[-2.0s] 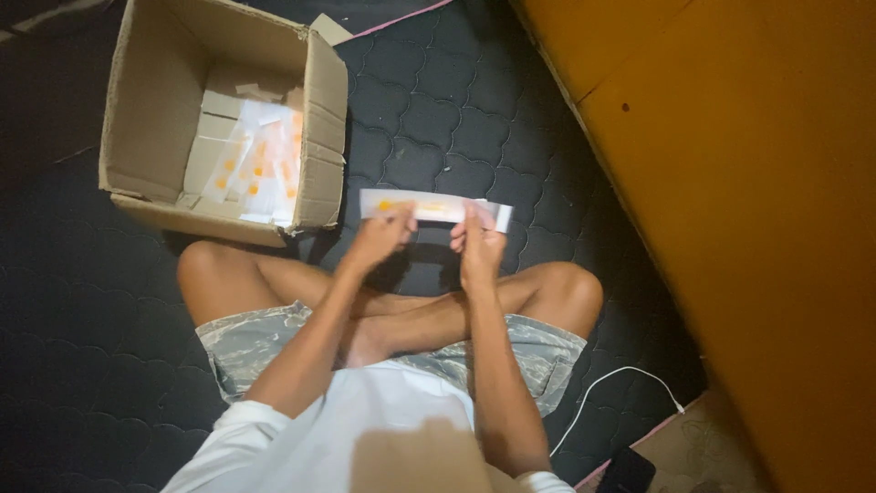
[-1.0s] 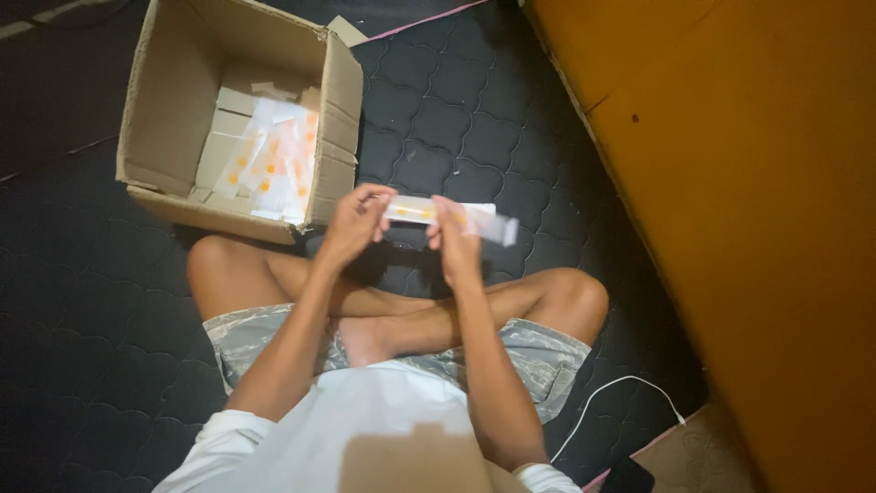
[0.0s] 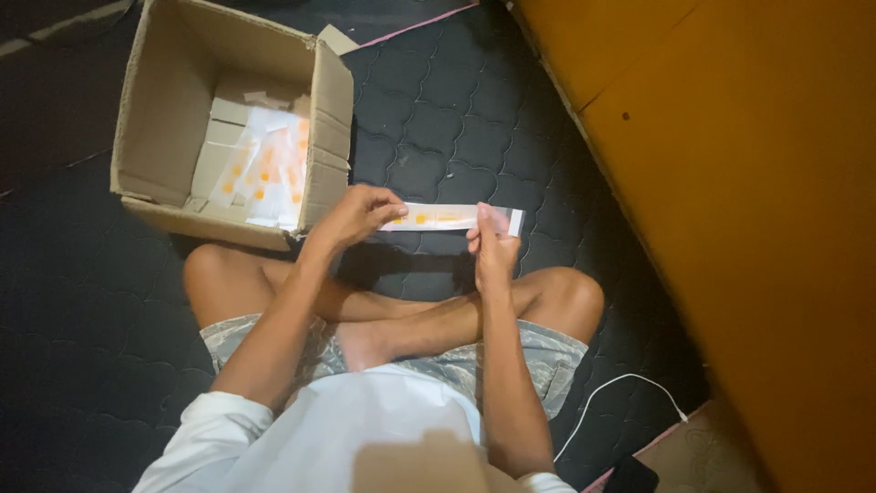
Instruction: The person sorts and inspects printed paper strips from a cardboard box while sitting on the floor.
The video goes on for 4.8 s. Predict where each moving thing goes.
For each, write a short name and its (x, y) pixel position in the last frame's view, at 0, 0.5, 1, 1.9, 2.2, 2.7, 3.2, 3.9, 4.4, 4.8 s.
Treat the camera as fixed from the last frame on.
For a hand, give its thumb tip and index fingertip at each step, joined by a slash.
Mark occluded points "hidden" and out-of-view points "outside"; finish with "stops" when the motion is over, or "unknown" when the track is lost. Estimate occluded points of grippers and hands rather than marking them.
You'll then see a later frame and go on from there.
clear plastic sleeve with orange print: (445, 218) (443, 210) (435, 198) (391, 207) (400, 203) (425, 226) (421, 208) (456, 214) (419, 207) (422, 200)
left hand: (403, 211)/(410, 212) (397, 209)/(401, 212) (387, 210)/(391, 212) (351, 172)/(368, 173) (361, 173)/(375, 173) (441, 215)/(438, 184) (379, 194)/(377, 193) (403, 198)/(406, 194) (366, 192)/(370, 190) (380, 186)/(383, 184)
right hand: (481, 211)/(480, 205) (444, 212)/(439, 214) (462, 197)/(455, 200) (436, 221)/(440, 217) (462, 212)/(463, 201) (446, 214)/(446, 209) (491, 205)/(494, 197) (422, 208)/(421, 192) (472, 201)/(469, 197) (414, 221)/(427, 184)

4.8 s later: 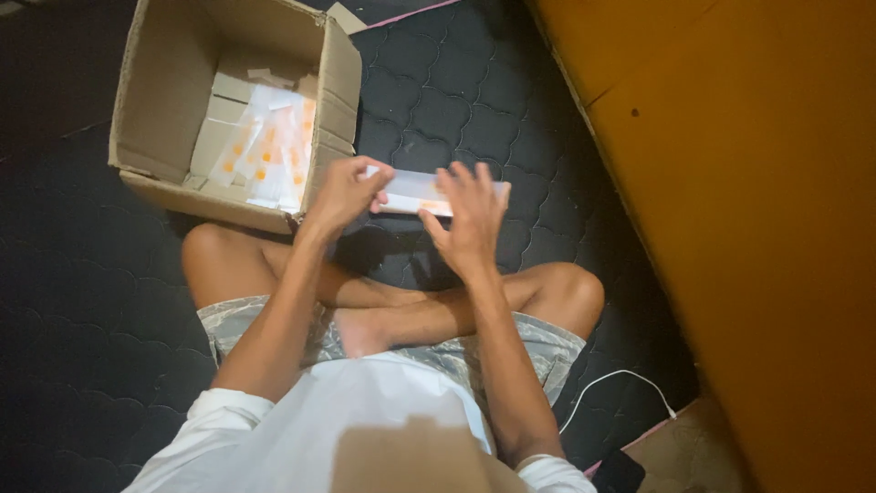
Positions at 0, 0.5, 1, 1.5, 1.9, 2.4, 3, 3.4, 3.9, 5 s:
clear plastic sleeve with orange print: (433, 189) (422, 208) (402, 185) (427, 197) (431, 206) (428, 208) (423, 209) (437, 207) stops
left hand: (389, 172)/(392, 170) (421, 191)/(423, 188) (391, 164)/(381, 196) (383, 185)/(381, 165) (402, 221)/(417, 187) (396, 208)/(403, 196) (400, 186)/(401, 162) (298, 169)/(296, 164) (320, 187)/(293, 163) (256, 125)/(261, 116)
right hand: (422, 210)/(437, 173) (420, 209)/(409, 205) (435, 218)/(434, 208) (480, 204)/(478, 196) (467, 209)/(466, 203) (459, 224)/(455, 203) (434, 221)/(441, 171) (296, 177)/(333, 131) (331, 182)/(351, 134) (321, 171)/(350, 135)

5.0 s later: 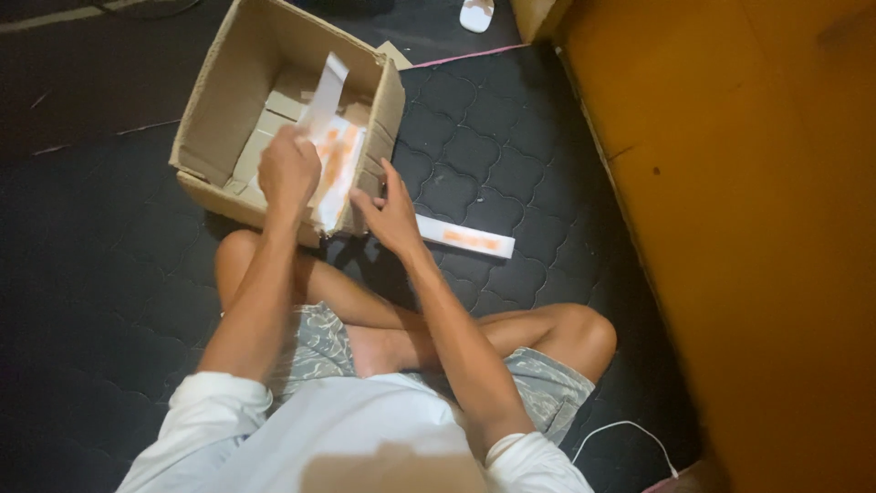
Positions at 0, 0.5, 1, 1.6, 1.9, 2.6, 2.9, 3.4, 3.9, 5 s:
clear plastic sleeve with orange print: (319, 110) (471, 207) (485, 207) (469, 240) (465, 235) (472, 232) (471, 224) (479, 224) (466, 223) (475, 226)
left hand: (299, 143)/(303, 134) (444, 217)/(444, 226) (439, 199)/(443, 200) (483, 235)/(484, 235) (472, 229)/(469, 227) (431, 213)/(434, 217) (426, 198)/(427, 204) (433, 196)/(436, 201) (413, 197)/(417, 203) (427, 205)/(431, 200)
right hand: (353, 192)/(384, 160) (509, 215)/(508, 204) (535, 212)/(532, 217) (504, 223)/(508, 229) (517, 227)/(495, 221) (534, 233)/(532, 229) (532, 230)/(529, 225) (510, 228)/(501, 230) (498, 228)/(492, 225) (509, 234)/(503, 231)

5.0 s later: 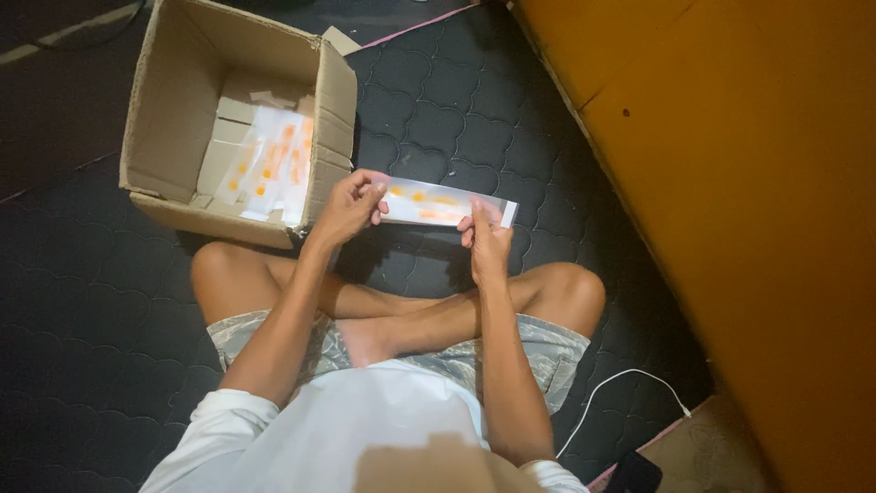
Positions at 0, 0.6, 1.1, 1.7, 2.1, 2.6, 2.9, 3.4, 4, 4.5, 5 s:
clear plastic sleeve with orange print: (441, 200) (442, 201) (410, 187) (414, 203) (418, 205) (412, 202) (417, 214) (425, 212) (439, 191) (437, 193) (443, 212)
left hand: (386, 186)/(390, 180) (387, 186)/(392, 181) (367, 174)/(374, 168) (389, 174)/(398, 178) (368, 165)/(378, 170) (402, 151)/(404, 162) (424, 188)/(419, 198) (426, 222)/(427, 218) (383, 173)/(384, 170) (384, 171)/(388, 168) (411, 178)/(415, 163)
right hand: (477, 202)/(471, 200) (477, 205)/(472, 202) (498, 189)/(512, 174) (424, 197)/(420, 199) (458, 209)/(457, 212) (428, 224)/(426, 218) (431, 191)/(425, 185) (469, 192)/(464, 195) (497, 198)/(490, 199) (472, 198)/(506, 173) (443, 197)/(432, 203)

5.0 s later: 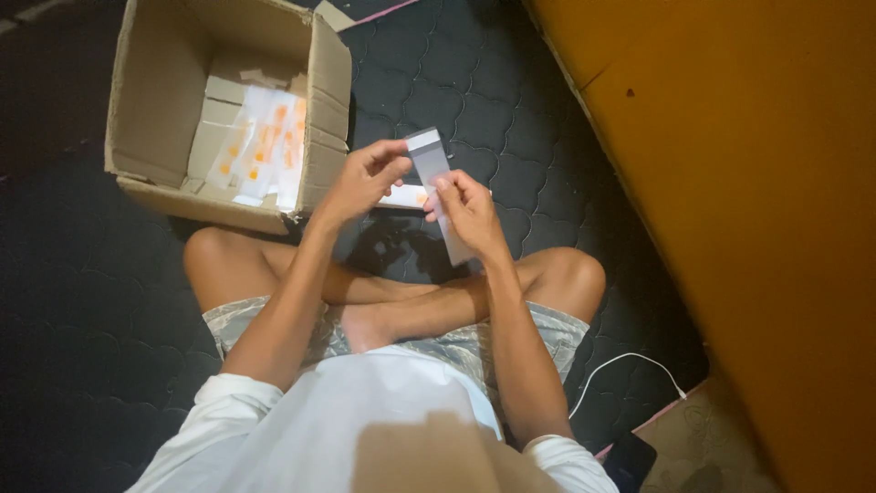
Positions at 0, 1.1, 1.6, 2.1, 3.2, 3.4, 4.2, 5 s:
clear plastic sleeve with orange print: (442, 196) (429, 192) (420, 184) (422, 181) (425, 194) stops
left hand: (409, 160)/(413, 145) (413, 160)/(410, 166) (376, 159)/(378, 169) (380, 160)/(374, 180) (396, 177)/(385, 168) (349, 132)/(354, 130) (322, 189)/(296, 177) (318, 183)/(289, 173)
right hand: (442, 181)/(431, 186) (426, 197)/(427, 186) (454, 205)/(455, 188) (476, 187)/(479, 177) (456, 186)/(462, 172) (407, 169)/(407, 154) (323, 189)/(339, 141) (314, 186)/(335, 138)

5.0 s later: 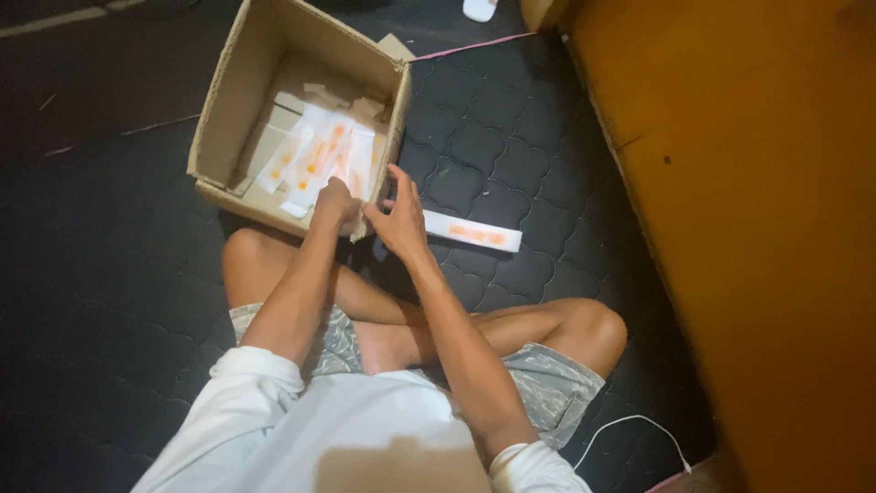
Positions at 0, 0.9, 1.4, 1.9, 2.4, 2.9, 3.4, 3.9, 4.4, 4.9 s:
clear plastic sleeve with orange print: hidden (479, 168) (486, 201) (484, 200) (484, 208) (481, 213) (461, 235) (479, 218) (484, 215) (478, 219)
left hand: (359, 203)/(333, 189) (438, 201)/(439, 201) (448, 195)/(450, 187) (436, 161)/(454, 190) (464, 224)/(460, 202) (476, 223)/(483, 220) (487, 226)/(489, 234) (437, 199)/(438, 205) (436, 197)/(439, 203) (429, 205)/(434, 211)
right hand: (365, 208)/(391, 167) (461, 193)/(481, 167) (529, 209)/(529, 211) (524, 216)/(530, 222) (526, 215)/(550, 195) (520, 219)/(523, 213) (500, 221)/(499, 217) (538, 228)/(534, 220) (515, 225)/(510, 224) (513, 218)/(503, 210)

